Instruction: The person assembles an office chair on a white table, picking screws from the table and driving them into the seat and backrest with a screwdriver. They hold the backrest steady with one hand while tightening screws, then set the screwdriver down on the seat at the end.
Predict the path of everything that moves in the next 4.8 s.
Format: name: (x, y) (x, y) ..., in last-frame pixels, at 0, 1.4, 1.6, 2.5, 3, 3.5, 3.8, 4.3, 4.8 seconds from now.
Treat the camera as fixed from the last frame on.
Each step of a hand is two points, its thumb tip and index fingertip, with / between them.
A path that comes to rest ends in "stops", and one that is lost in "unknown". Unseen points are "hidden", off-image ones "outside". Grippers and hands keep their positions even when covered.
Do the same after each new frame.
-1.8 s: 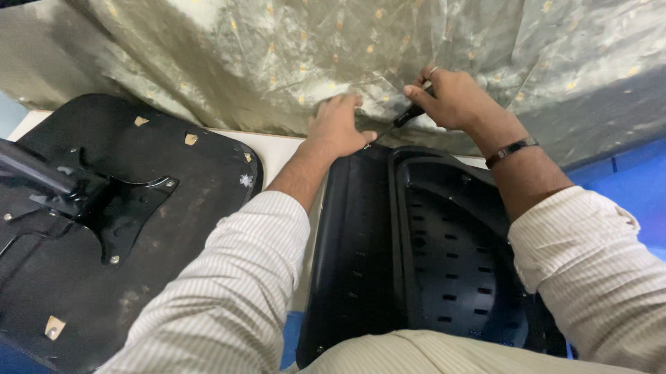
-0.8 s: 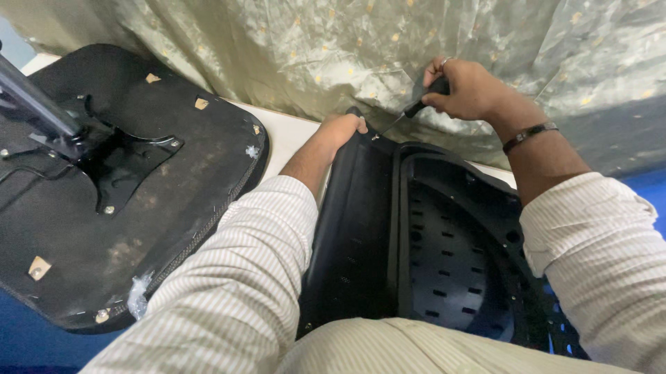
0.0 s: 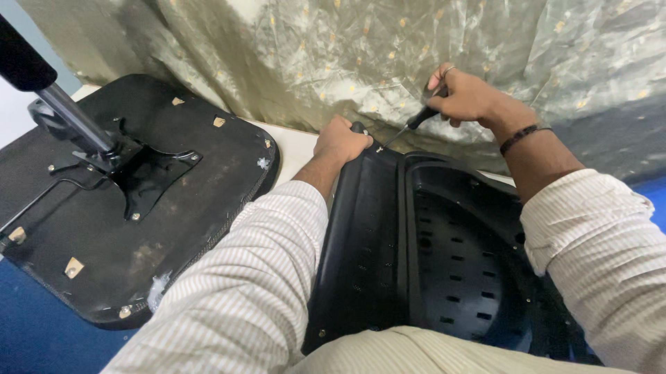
black-handled screwdriver: (417, 119) (420, 103) (421, 104) (419, 100) (418, 106) stops
left hand: (371, 143)/(348, 127) (425, 117)/(421, 84) (424, 114)/(426, 85) (420, 117)/(420, 89) (419, 122)/(416, 91) (419, 123)/(415, 94) (416, 125)/(418, 93) (422, 125)/(421, 96) (419, 123)/(426, 92)
right hand: (423, 94)/(431, 94) (421, 93)/(438, 89) (419, 92)/(432, 76) (421, 91)/(431, 78) (419, 88)/(430, 82) (419, 90)/(435, 89) (425, 98)/(434, 92) (423, 94)/(440, 90) (420, 100)/(428, 83)

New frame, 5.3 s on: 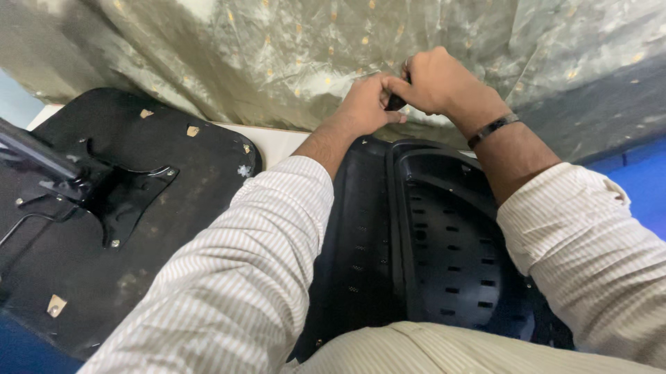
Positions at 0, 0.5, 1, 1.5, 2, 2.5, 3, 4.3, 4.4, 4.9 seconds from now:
black-handled screwdriver: (395, 102) (398, 101) (396, 103) (388, 113) (392, 116) (392, 113) (393, 112) (397, 112) (392, 110) (398, 111)
left hand: (396, 114)/(395, 88) (397, 115)/(398, 90) (399, 119)/(388, 102) (352, 125)/(341, 105) (345, 131)/(344, 131) (346, 131)/(341, 133) (349, 129)/(341, 130) (348, 126)/(331, 124) stops
right hand: (390, 91)/(409, 82) (395, 96)/(401, 82) (398, 95)/(407, 86) (383, 86)/(406, 91) (390, 88)/(399, 85) (398, 95)/(398, 86) (396, 94)/(400, 92) (393, 99)/(401, 90) (391, 104)/(391, 88) (404, 114)/(397, 99)

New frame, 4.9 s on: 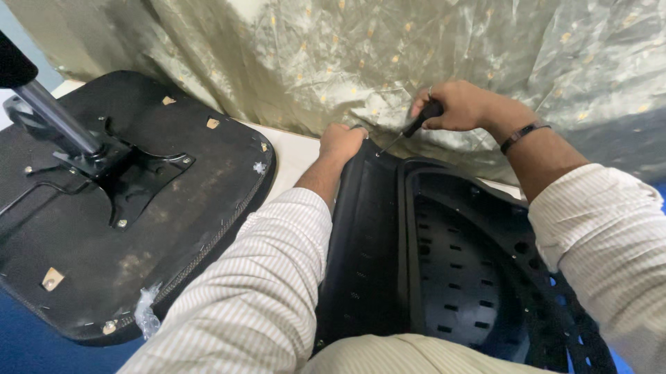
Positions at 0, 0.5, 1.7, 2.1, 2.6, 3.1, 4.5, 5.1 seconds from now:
black-handled screwdriver: (414, 125) (414, 133) (402, 113) (403, 110) (405, 108) (407, 108) (402, 106) (389, 100)
left hand: (363, 133)/(347, 131) (361, 135)/(352, 141) (361, 128)/(357, 135) (362, 127)/(355, 132) (361, 128)/(356, 135) (361, 127)/(358, 135) (362, 127)/(358, 136) (360, 131)/(356, 142)
right hand: (420, 128)/(415, 113) (417, 121)/(427, 121) (412, 108)/(413, 97) (413, 106)/(414, 94) (416, 106)/(415, 94) (418, 106)/(417, 94) (403, 82)/(425, 90) (389, 75)/(398, 67)

